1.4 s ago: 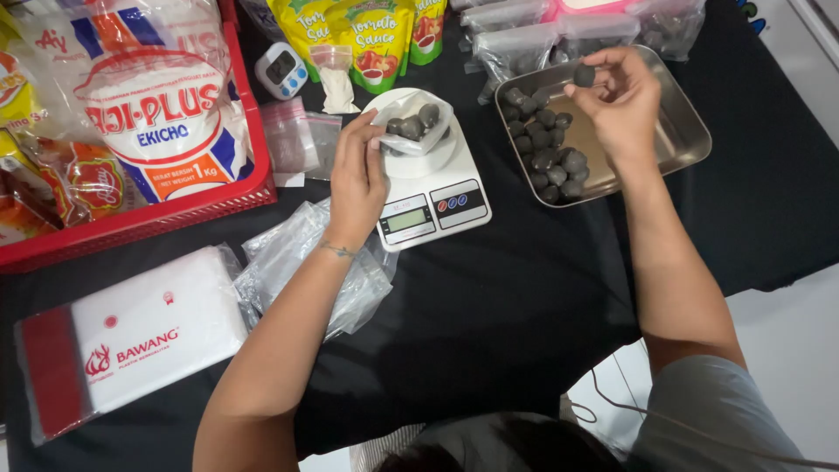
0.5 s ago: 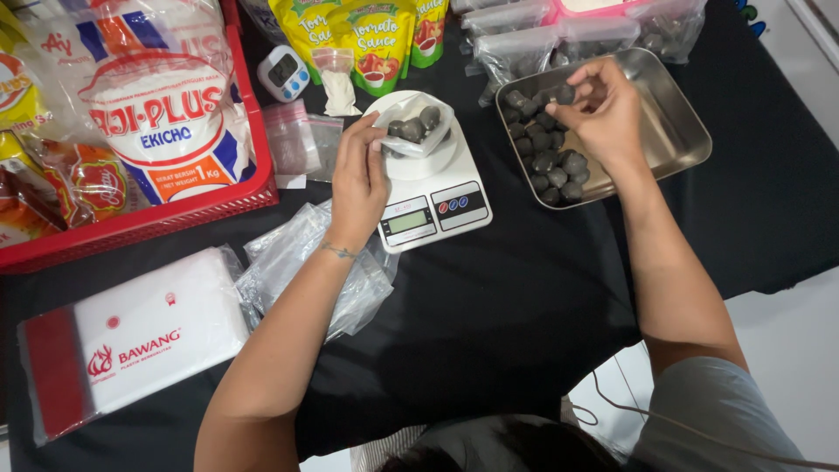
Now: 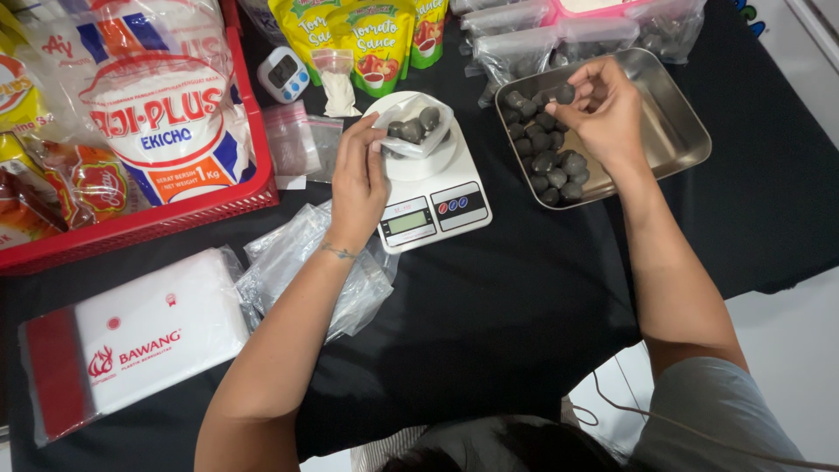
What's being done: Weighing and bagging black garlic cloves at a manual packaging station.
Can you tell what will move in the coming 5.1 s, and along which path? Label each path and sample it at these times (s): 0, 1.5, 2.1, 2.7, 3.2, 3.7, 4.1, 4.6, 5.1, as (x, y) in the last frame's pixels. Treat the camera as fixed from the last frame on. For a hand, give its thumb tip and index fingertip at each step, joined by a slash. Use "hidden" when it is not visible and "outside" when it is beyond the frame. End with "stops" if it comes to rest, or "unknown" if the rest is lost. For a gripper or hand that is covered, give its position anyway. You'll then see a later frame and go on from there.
clear plastic bag of black garlic: (417, 131) (417, 131) (417, 131) (417, 130) (415, 131) (413, 132) (413, 131) (411, 133) (399, 140)
black garlic clove: (565, 94) (561, 96) (566, 88) (569, 84) (573, 77) (567, 77) (559, 78) (430, 119) hidden
right hand: (547, 105)/(574, 85) (543, 108)/(570, 88) (557, 99)/(583, 71) (555, 97)/(584, 67) (559, 87)/(585, 67) (560, 85)/(580, 70) (551, 94)/(565, 68) (435, 130)/(444, 111) (390, 145)/(385, 131)

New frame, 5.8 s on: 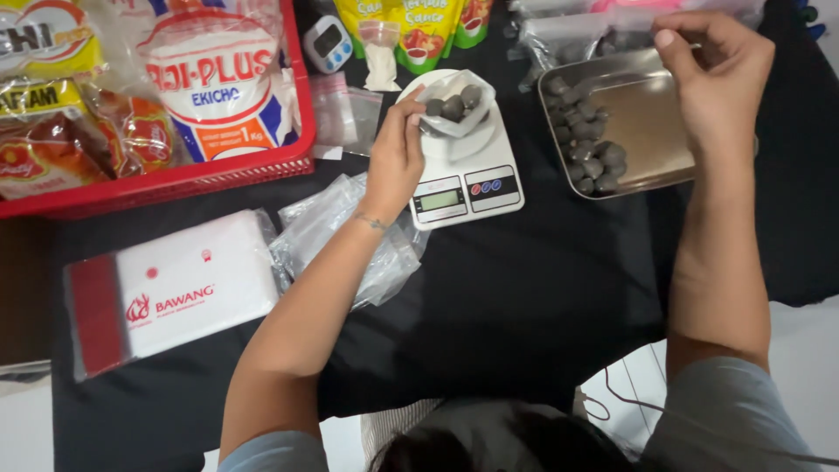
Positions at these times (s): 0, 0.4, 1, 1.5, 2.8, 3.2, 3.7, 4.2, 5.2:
left hand: (415, 117)/(424, 112) (423, 123)/(435, 110) (445, 142)/(419, 84) (446, 142)/(419, 86) (444, 145)/(425, 89) stops
right hand: (660, 32)/(658, 24) (558, 100)/(567, 48) (476, 136)/(460, 88) (478, 137)/(457, 105) (468, 151)/(454, 108) (527, 116)/(511, 61) (672, 57)/(677, 39) (626, 125)/(609, 92) (654, 59)/(691, 37)

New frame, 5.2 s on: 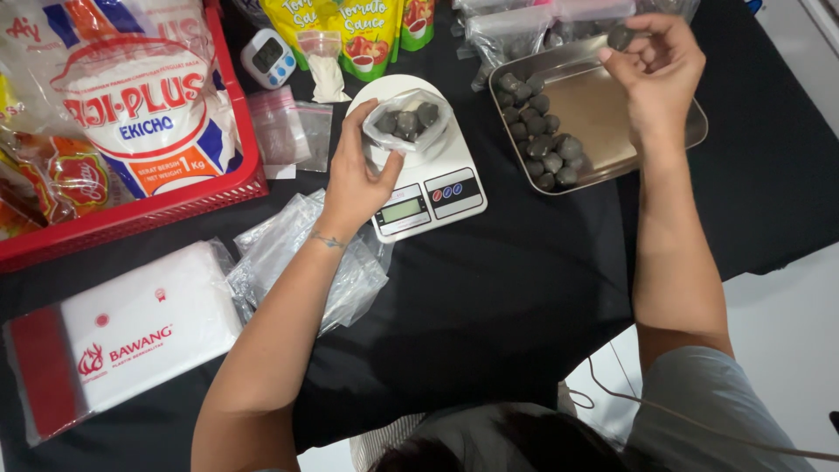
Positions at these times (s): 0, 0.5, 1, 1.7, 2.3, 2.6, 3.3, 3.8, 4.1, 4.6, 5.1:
black garlic clove: (620, 37) (625, 39) (622, 41) (613, 37) (616, 37) (615, 38) (612, 41) (614, 47) (612, 46) (597, 45) (587, 46)
left hand: (396, 152)/(373, 103) (396, 153)/(373, 104) (398, 152)/(373, 104) (396, 153)/(373, 105) (395, 152)/(373, 105) (395, 152)/(373, 104) (395, 152)/(373, 104) (395, 152)/(373, 103) (395, 149)/(371, 104) (392, 154)/(375, 101) (392, 155)/(401, 139)
right hand: (597, 49)/(629, 25) (597, 50)/(654, 22) (595, 52)/(644, 23) (596, 55)/(644, 18) (593, 51)/(634, 4) (594, 50)/(622, 24) (589, 51)/(626, 32) (581, 57)/(629, 15) (582, 56)/(626, 18) (579, 59)/(597, 29) (576, 60)/(592, 33)

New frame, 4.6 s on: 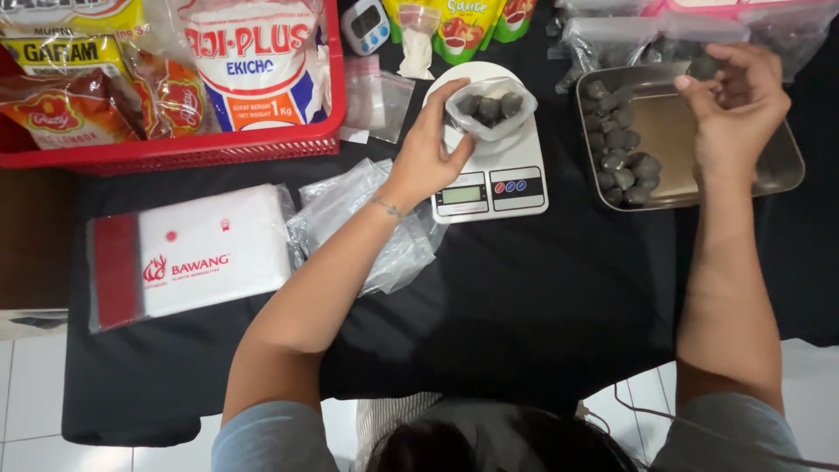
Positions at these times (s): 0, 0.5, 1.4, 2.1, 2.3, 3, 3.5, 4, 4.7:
clear plastic bag of black garlic: (490, 110) (494, 111) (486, 119) (476, 123) (482, 122) (482, 122) (482, 122) (482, 122) (487, 113)
left hand: (467, 137)/(464, 81) (469, 137)/(482, 123) (466, 136)/(477, 127) (442, 116)/(446, 80) (412, 104)/(399, 58) (347, 58)/outside (111, 49)/(141, 64) (394, 49)/(401, 49) (461, 113)/(455, 109)
right hand: (680, 77)/(708, 49) (678, 77)/(703, 51) (498, 126)/(499, 115) (491, 125)/(485, 124) (394, 274)/(381, 246) (384, 241)/(377, 203) (393, 206)/(396, 190) (499, 85)/(499, 64) (516, 101)/(511, 86)

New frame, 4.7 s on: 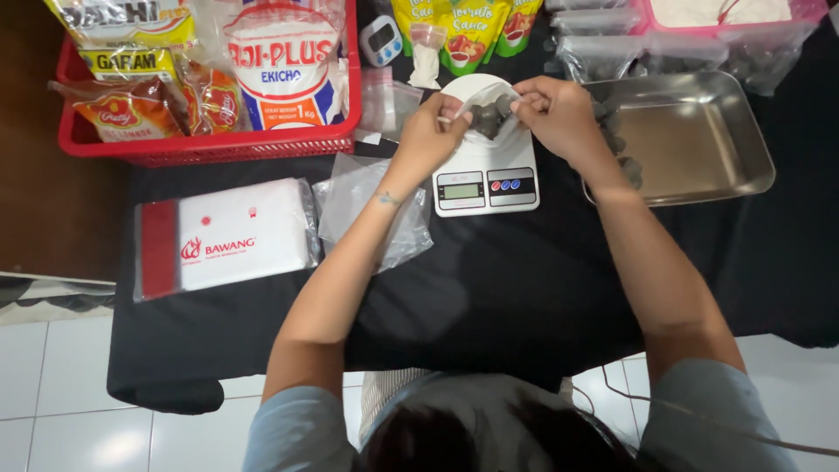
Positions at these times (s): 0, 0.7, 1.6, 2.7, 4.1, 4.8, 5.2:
left hand: (466, 115)/(461, 111) (347, 126)/(328, 98) (163, 238)/(163, 232) (449, 107)/(454, 108) (476, 103)/(467, 88) (447, 86)/(452, 88) (445, 99)/(445, 100)
right hand: (515, 105)/(511, 92) (516, 111)/(511, 96) (516, 109)/(507, 102) (536, 99)/(521, 99) (516, 97)/(523, 71) (546, 77)/(526, 64) (534, 91)/(519, 80)

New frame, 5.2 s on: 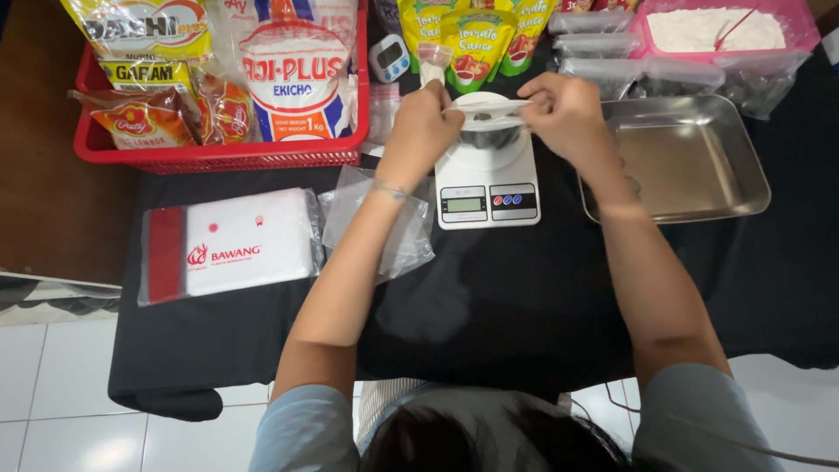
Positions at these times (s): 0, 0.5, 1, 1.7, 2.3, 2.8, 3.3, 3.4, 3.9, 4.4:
clear plastic bag of black garlic: (492, 126) (493, 113) (502, 111) (503, 129) (493, 120) stops
steel tray of black garlic: (670, 159) (670, 159) (670, 159) (670, 159) (670, 159) (658, 158) (673, 175) (668, 180) stops
left hand: (448, 115)/(447, 116) (453, 107)/(465, 98) (468, 115)/(485, 105) (457, 90)/(468, 91) (466, 92)/(456, 96) stops
right hand: (533, 109)/(519, 99) (548, 89)/(533, 74) (539, 99)/(534, 68) (549, 99)/(529, 75) (597, 76)/(600, 66) (728, 150)/(733, 165) (752, 176)/(755, 199) (747, 180)/(750, 204) (720, 150)/(696, 108) (563, 130)/(550, 135)

